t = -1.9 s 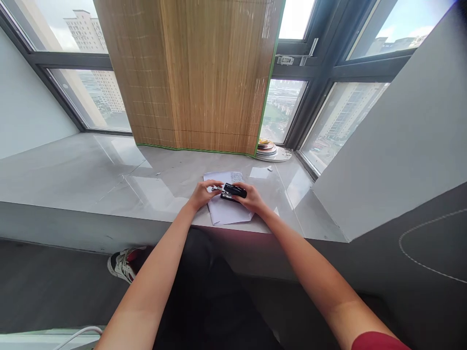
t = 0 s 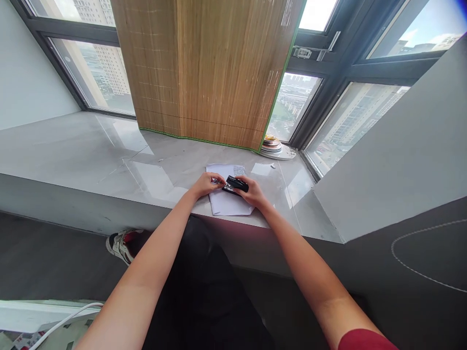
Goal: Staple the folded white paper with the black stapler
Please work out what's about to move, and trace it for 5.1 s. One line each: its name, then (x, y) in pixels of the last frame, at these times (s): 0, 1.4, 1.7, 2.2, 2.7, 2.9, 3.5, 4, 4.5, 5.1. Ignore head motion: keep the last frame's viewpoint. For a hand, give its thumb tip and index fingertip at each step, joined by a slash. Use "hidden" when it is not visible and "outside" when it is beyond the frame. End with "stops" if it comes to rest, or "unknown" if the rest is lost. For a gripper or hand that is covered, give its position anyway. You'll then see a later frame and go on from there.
black stapler: (236, 185) (227, 181) (227, 180) (254, 186) (234, 184) (239, 182) (266, 187) (267, 192) (262, 190) (259, 191)
folded white paper: (229, 193) (229, 193) (228, 191) (252, 196) (234, 195) (233, 194) (230, 194) (229, 196) (232, 197) (233, 197)
left hand: (225, 185)/(226, 184) (211, 168)/(211, 176) (212, 170)/(212, 177) (213, 172)/(210, 181) (218, 175)/(220, 177) (217, 181)/(222, 180) (246, 203)/(250, 193) (244, 209)/(254, 197) (252, 211)/(257, 197) (254, 211)/(258, 197)
right hand: (234, 189)/(233, 180) (225, 182)/(225, 174) (226, 182)/(226, 174) (250, 187)/(253, 178) (231, 186)/(232, 176) (237, 182)/(238, 175) (263, 188)/(260, 179) (264, 191)/(257, 183) (260, 189)/(253, 176) (258, 190)/(249, 181)

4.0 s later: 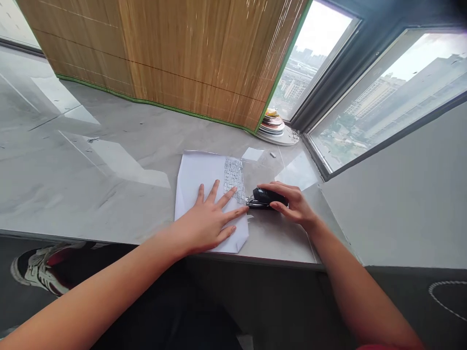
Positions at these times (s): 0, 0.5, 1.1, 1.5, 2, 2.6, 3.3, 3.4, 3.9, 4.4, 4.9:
black stapler: (268, 199) (259, 196) (254, 196) (248, 198) (266, 187) (264, 172) (261, 186) (261, 187) (274, 191) (168, 166) (132, 166)
folded white paper: (212, 201) (216, 202) (217, 201) (217, 200) (215, 198) (214, 198) (262, 202) (263, 202) (275, 202) (174, 183) (140, 182)
left hand: (235, 228)/(250, 209) (246, 230)/(254, 207) (249, 231)/(255, 207) (248, 230)/(254, 207) (244, 223)/(247, 198) (233, 198)/(233, 178) (167, 164)/(175, 168) (168, 165)/(176, 168) (180, 170)/(187, 178) (275, 297)/(247, 279) (264, 278)/(239, 269)
right hand: (268, 203)/(257, 187) (260, 198)/(253, 179) (257, 198)/(244, 185) (256, 200)/(239, 189) (272, 187)/(263, 174) (262, 174)/(265, 158) (260, 188)/(263, 174) (261, 190)/(264, 175) (257, 164)/(262, 158) (157, 140)/(170, 133) (136, 140)/(131, 134)

